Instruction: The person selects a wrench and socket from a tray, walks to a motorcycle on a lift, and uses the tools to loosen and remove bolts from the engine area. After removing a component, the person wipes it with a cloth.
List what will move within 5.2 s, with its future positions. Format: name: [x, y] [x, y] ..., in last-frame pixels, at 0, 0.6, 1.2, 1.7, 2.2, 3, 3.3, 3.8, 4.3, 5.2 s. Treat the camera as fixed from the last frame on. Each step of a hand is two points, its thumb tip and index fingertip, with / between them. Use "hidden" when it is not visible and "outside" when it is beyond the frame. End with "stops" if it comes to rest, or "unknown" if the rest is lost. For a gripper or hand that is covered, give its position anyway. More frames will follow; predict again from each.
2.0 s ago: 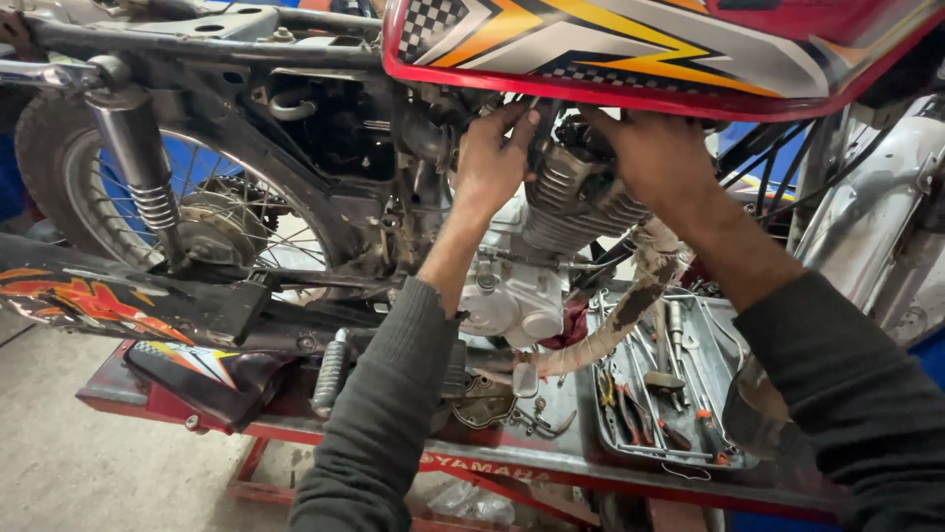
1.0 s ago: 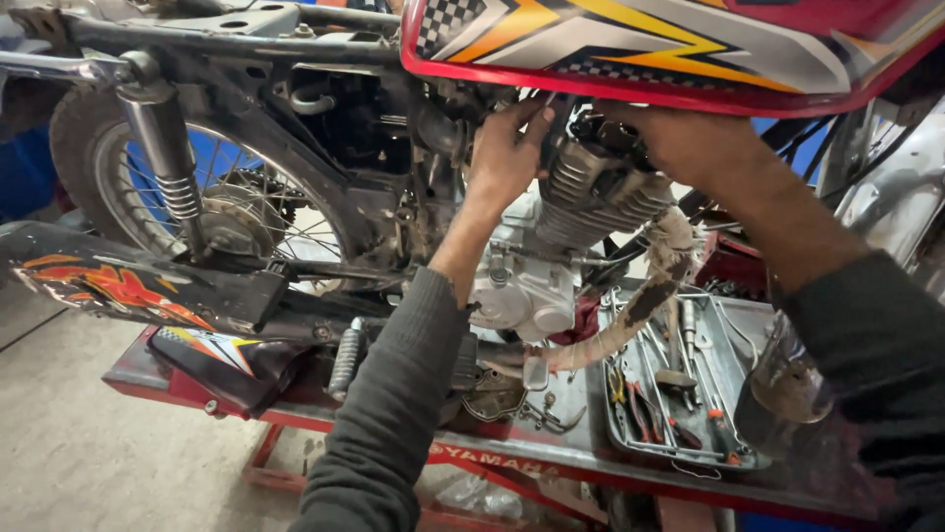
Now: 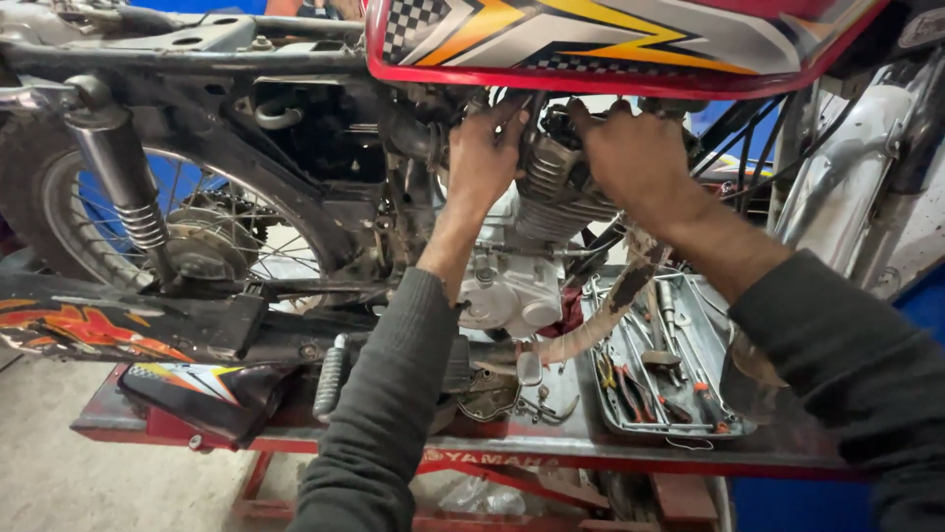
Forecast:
small metal wrench: hidden hidden [554, 112] [553, 111] [557, 106] [555, 114] [557, 119] [557, 116] [559, 115] [617, 143]
right hand: [594, 150]/[575, 108] [557, 118]/[567, 102] [553, 122]/[556, 101] [550, 116]/[550, 91] [560, 119]/[554, 96] [547, 121]/[546, 84] [557, 122]/[568, 115] [553, 134]/[565, 119] [558, 123]/[571, 113] [628, 145]/[640, 131]

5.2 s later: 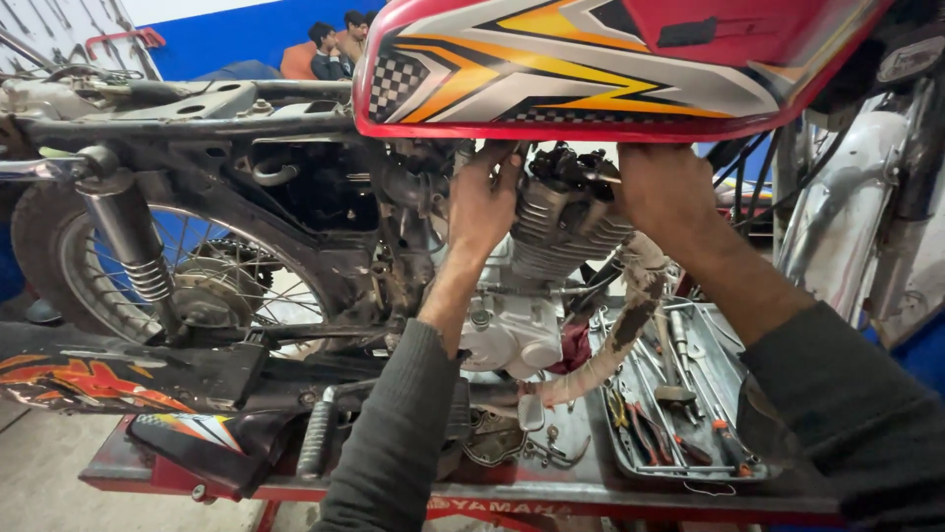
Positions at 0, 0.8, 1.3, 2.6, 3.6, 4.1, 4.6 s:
red cloth: [574, 347] [574, 347] [574, 347] [574, 347] [569, 350] [593, 417] [602, 457]
small metal wrench: [607, 179] [636, 173] [641, 168] hidden hidden hidden hidden
left hand: [510, 153]/[516, 141] [513, 155]/[515, 148] [508, 152]/[514, 144] [608, 415]/[611, 412] [565, 433]/[560, 421] [554, 390]/[521, 384] [605, 455]/[614, 480]
right hand: [618, 181]/[630, 167] [624, 182]/[631, 176] [626, 176]/[633, 169] [620, 379]/[608, 407] [570, 355]/[561, 347] [605, 368]/[605, 362] [608, 488]/[606, 455]

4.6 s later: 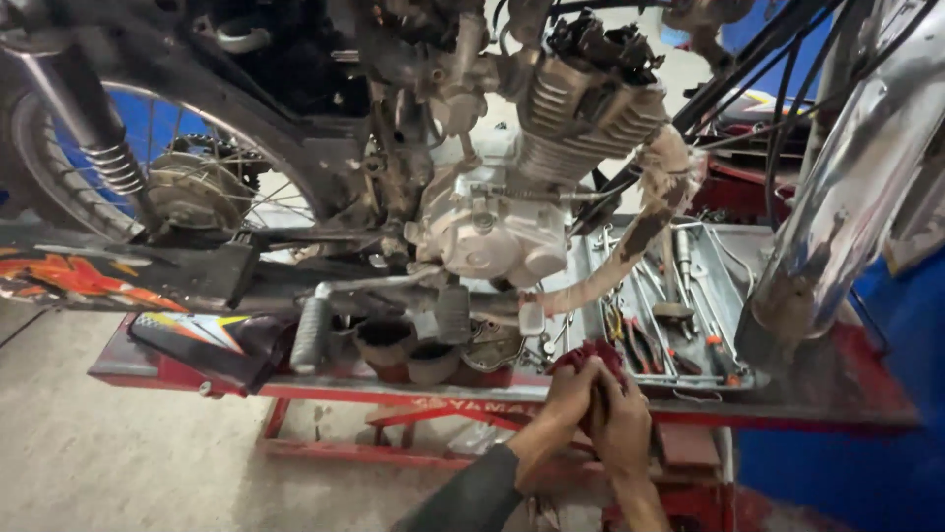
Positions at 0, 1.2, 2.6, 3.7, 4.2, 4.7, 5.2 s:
red cloth: [594, 364] [488, 353] [459, 461] [529, 387] [527, 414] [519, 429] [477, 422]
finned metal valve cover: [490, 346] [490, 346] [479, 394] [487, 384] [461, 371] [424, 374] [444, 353]
left hand: [597, 362]/[603, 384] [443, 368]/[436, 373] [456, 401]/[502, 377] [427, 369]/[504, 341] [401, 380]/[463, 334] [423, 453]/[420, 312] [424, 390]/[447, 317]
right hand: [597, 392]/[597, 362] [502, 376]/[492, 360] [474, 472]/[478, 418] [536, 408]/[525, 363] [538, 425]/[529, 376] [546, 384]/[557, 339] [472, 446]/[491, 353]

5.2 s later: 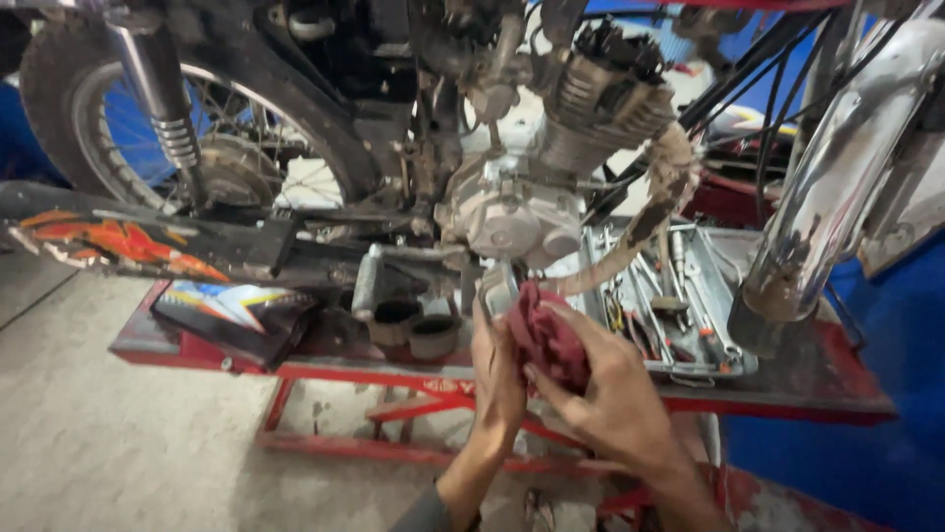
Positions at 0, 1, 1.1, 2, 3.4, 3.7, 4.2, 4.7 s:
red cloth: [546, 337] [602, 329] [604, 340] [598, 337] [564, 299] [568, 339] [570, 310] [542, 330]
finned metal valve cover: [499, 300] [535, 318] [529, 315] [538, 326] [522, 297] [538, 303] [525, 281] [504, 272]
left hand: [495, 317]/[499, 272] [574, 355]/[512, 263] [572, 375]/[505, 254] [574, 389]/[526, 267] [567, 336]/[499, 250] [548, 343]/[505, 259] [557, 298]/[519, 257] [520, 277]/[504, 267]
right hand: [526, 375]/[541, 300] [588, 307]/[573, 293] [583, 324]/[562, 291] [576, 310]/[571, 313] [557, 311]/[562, 283] [546, 364]/[564, 348] [565, 335]/[574, 294] [537, 381]/[534, 336]

